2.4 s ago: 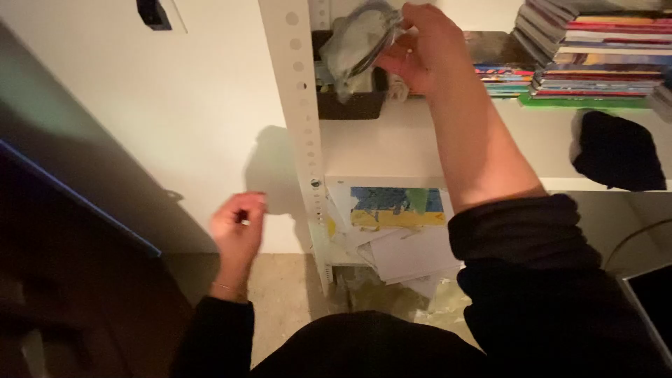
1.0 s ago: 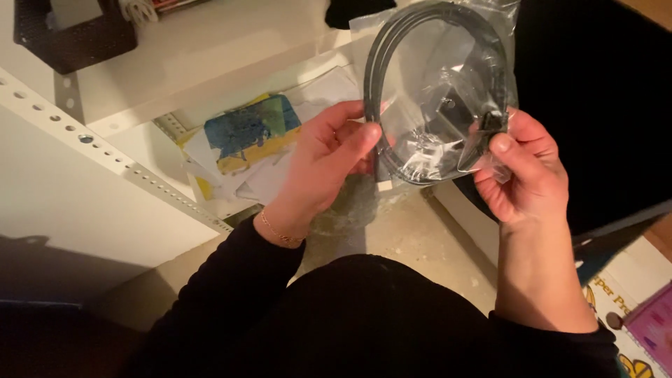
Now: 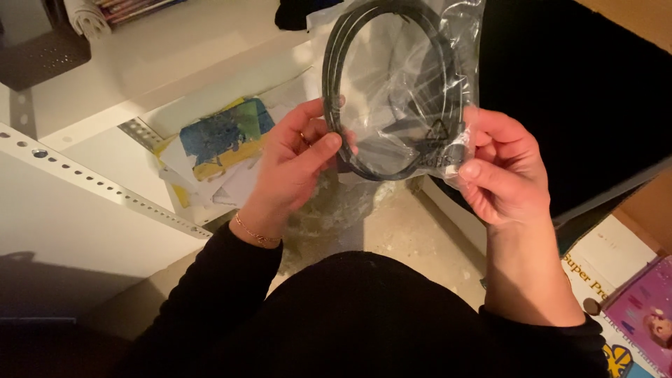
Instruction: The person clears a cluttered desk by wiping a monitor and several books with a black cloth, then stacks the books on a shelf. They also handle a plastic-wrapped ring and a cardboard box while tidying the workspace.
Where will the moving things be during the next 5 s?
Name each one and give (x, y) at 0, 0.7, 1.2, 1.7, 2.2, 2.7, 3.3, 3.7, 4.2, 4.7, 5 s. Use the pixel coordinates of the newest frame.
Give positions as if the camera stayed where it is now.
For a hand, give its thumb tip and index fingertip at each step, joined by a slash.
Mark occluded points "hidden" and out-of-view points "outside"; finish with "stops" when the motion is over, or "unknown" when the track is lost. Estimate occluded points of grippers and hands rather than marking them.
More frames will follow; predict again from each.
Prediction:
coiled black cable in clear plastic bag: (397, 88) (400, 119) (390, 130) (386, 133) (386, 126) (381, 118) (313, 94) (199, 48) outside outside outside
left hand: (336, 138)/(339, 103) (318, 132)/(308, 102) (352, 102)/(348, 68) (343, 107)/(347, 81) (323, 107)/(280, 46) (315, 118)/(302, 127) (228, 99)/(225, 82) (143, 111)/(144, 94) (97, 94)/(93, 93) (96, 95)/(91, 96) (89, 91)/(88, 94)
right hand: (464, 171)/(463, 116) (441, 127)/(428, 107) (434, 138)/(419, 113) (430, 139)/(417, 119) (427, 137)/(417, 111) (428, 129)/(421, 115) (371, 135)/(358, 108) (240, 77)/(259, 101) outside (19, 55)/(51, 39) (6, 83)/(5, 34)

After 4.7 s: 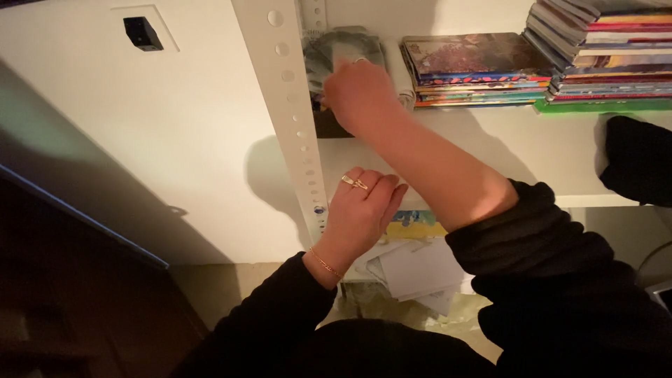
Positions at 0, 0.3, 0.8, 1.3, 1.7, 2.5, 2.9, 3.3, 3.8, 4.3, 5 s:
coiled black cable in clear plastic bag: (342, 55) (344, 62) (355, 72) stops
black cloth: (639, 158) (639, 158) (639, 158) (455, 150) (448, 185) outside outside hidden hidden hidden hidden
left hand: (402, 185)/(395, 182) (402, 181)/(397, 182) (407, 186)/(398, 186) (413, 218)/(413, 208) (416, 259)/(416, 249) (501, 328)/(506, 323) outside outside outside outside outside
right hand: (323, 102)/(350, 96) (314, 129)/(334, 89) (518, 122)/(529, 103) (431, 155)/(441, 131) (441, 210)/(435, 167) outside outside unknown

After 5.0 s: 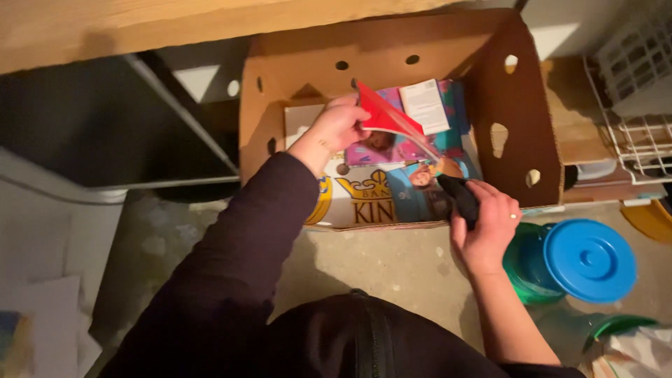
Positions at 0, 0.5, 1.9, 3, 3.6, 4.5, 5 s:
black cloth: (460, 197) (398, 182) outside outside outside outside outside
red notebook: (391, 120) (195, 205) outside outside outside outside outside
left hand: (371, 116)/(370, 102) (157, 226)/(157, 202) outside outside outside outside outside
right hand: (454, 205)/(467, 183) (404, 177)/(408, 158) outside outside outside outside outside

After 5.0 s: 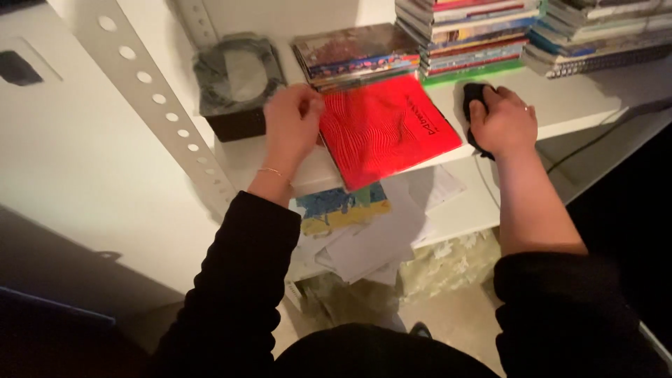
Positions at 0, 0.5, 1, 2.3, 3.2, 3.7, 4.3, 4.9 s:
black cloth: (476, 107) (473, 106) (474, 107) (473, 108) (473, 107) (370, 113) (419, 145) outside
red notebook: (386, 128) (375, 83) (365, 48) hidden (363, 43) (362, 51) stops
right hand: (472, 104)/(484, 92) (473, 107)/(482, 95) (474, 106)/(481, 95) (470, 108)/(481, 94) (472, 106)/(479, 96) (351, 114)/(369, 100) (428, 165)/(423, 138) outside

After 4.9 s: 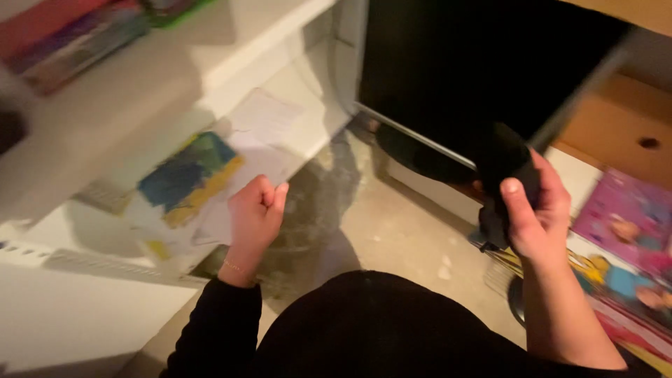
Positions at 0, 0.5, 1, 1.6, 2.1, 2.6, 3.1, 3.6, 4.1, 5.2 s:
black cloth: (504, 181) outside outside outside outside outside outside (519, 183) (315, 77) (118, 113)
pink Frozen Anna notebook: (628, 220) (628, 220) (628, 220) (663, 229) outside outside (573, 185) (219, 40) (165, 60) (169, 55)
left hand: (284, 188)/(263, 208) (512, 211)/(512, 205) (608, 215)/(589, 212) (621, 215)/(592, 221) outside (670, 177)/(667, 185) (433, 211)/(446, 218) (171, 144)/(186, 142) (146, 141)/(114, 141) (164, 159)/(95, 109)
right hand: (511, 184)/(519, 151) outside outside outside outside outside outside (528, 181)/(538, 151) (312, 66)/(315, 38) (141, 131)/(112, 101)

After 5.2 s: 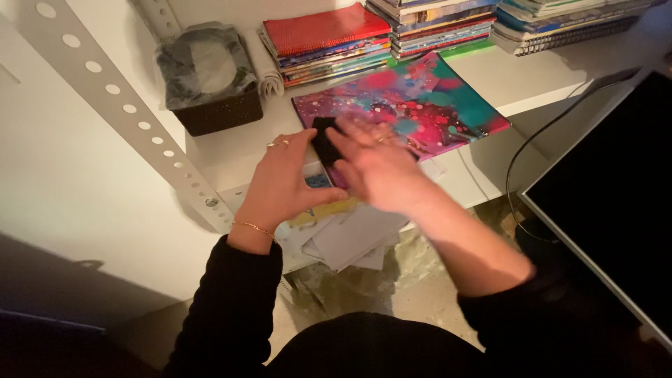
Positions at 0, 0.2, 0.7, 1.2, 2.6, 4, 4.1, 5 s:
black cloth: (329, 143) (391, 105) (402, 69) (325, 104) (505, 81) (404, 70) (379, 74) (418, 91)
pink Frozen Anna notebook: (401, 113) (396, 119) (392, 120) (402, 111) (407, 116) (369, 132) (369, 131) (365, 129)
left hand: (345, 198)/(314, 132) (348, 195)/(317, 135) (344, 189)/(319, 135) (343, 189)/(315, 148) (346, 152)/(368, 122) (291, 149)/(294, 152) (287, 150)/(292, 154) (293, 146)/(294, 137)
right hand: (339, 166)/(329, 131) (395, 122)/(393, 96) (381, 84)/(400, 73) (337, 120)/(323, 100) (508, 86)/(507, 70) (385, 84)/(403, 70) (362, 87)/(378, 71) (414, 110)/(417, 86)

